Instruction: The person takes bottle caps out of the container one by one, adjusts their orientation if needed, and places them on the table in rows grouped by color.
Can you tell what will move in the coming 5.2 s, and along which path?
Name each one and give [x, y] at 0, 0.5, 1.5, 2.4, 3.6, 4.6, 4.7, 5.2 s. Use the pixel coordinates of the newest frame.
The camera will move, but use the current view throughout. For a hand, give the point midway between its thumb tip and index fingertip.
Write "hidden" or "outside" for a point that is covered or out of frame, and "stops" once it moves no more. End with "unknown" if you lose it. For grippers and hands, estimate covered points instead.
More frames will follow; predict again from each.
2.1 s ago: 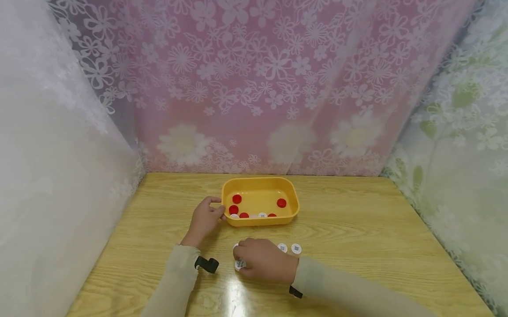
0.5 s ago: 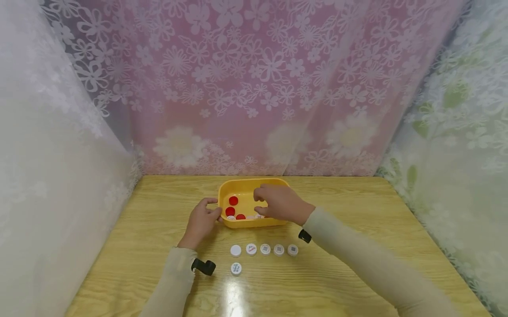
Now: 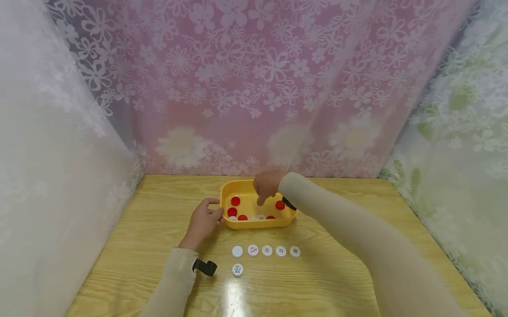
white bottle cap with QR code: [261, 217] [262, 217] [265, 207] [257, 214] [253, 269] stops
right hand: [266, 202] [261, 215] [269, 207] [262, 217] [259, 271] [241, 218] stops

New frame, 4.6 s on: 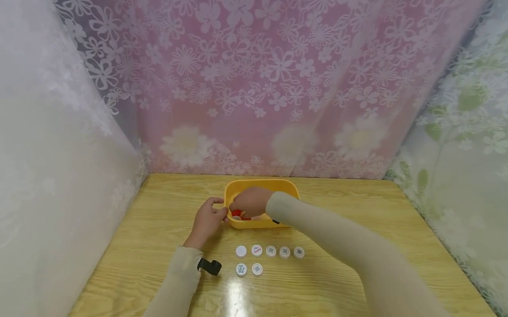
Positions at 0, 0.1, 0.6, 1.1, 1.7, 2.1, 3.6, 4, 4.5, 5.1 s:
white bottle cap with QR code: [237, 217] [237, 217] [239, 216] [241, 214] [248, 200] [257, 200] [273, 269] stops
right hand: [245, 218] [245, 219] [242, 219] [246, 216] [251, 204] [262, 205] [278, 273] [276, 272] [278, 269] [277, 221]

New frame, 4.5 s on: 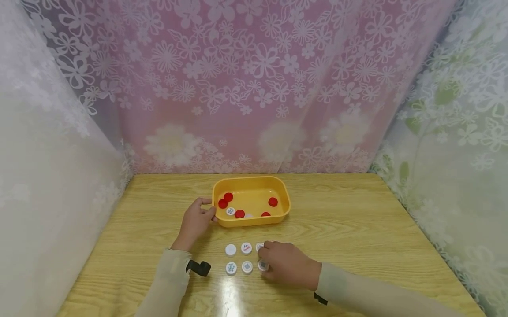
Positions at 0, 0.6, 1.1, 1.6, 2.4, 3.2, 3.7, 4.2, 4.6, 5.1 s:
white bottle cap with blue-green logo: [230, 210] [230, 210] [230, 210] [230, 210] hidden hidden hidden [259, 215] [280, 264] [276, 267]
right hand: [267, 265] [265, 219] [267, 204] [247, 197] [234, 214] [244, 211] [243, 210] [262, 218] [283, 264] [281, 272]

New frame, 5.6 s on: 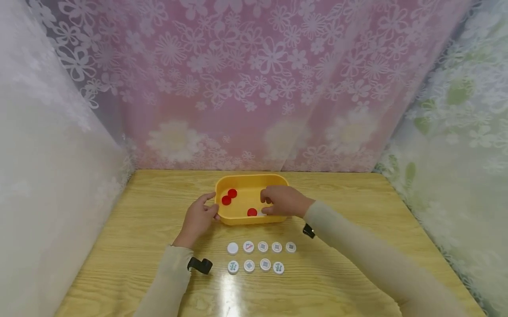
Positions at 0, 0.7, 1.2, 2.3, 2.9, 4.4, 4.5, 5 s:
white bottle cap with green patch: [261, 214] [261, 211] [263, 204] [262, 202] [275, 224] [294, 266] stops
right hand: [270, 210] [266, 215] [269, 210] [267, 204] [278, 225] [300, 267] [301, 265] [297, 205]

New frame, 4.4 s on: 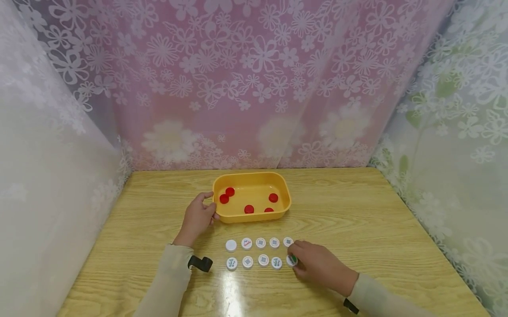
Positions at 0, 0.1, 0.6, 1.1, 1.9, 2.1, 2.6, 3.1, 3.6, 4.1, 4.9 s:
red bottle cap: [273, 197] [273, 197] [273, 197] [273, 197] [275, 198] [275, 199] [273, 198] [271, 198] [248, 193] [233, 280] [232, 282]
right hand: [297, 262] [297, 259] [292, 201] [278, 184] [278, 197] [277, 197] [276, 199] [273, 197] [252, 199] [240, 277] [237, 280]

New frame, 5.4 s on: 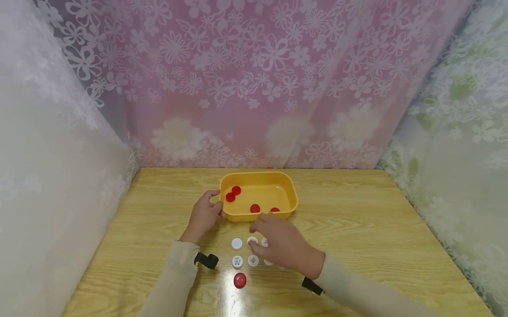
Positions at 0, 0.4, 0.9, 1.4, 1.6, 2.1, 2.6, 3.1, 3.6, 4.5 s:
red bottle cap: [255, 209] [255, 209] [255, 209] [256, 210] [257, 210] [256, 210] [256, 210] [248, 219] [257, 278] [258, 279]
right hand: [256, 239] [272, 194] [260, 200] [259, 205] [258, 204] [256, 205] [259, 206] [254, 222] [263, 278] [263, 230]

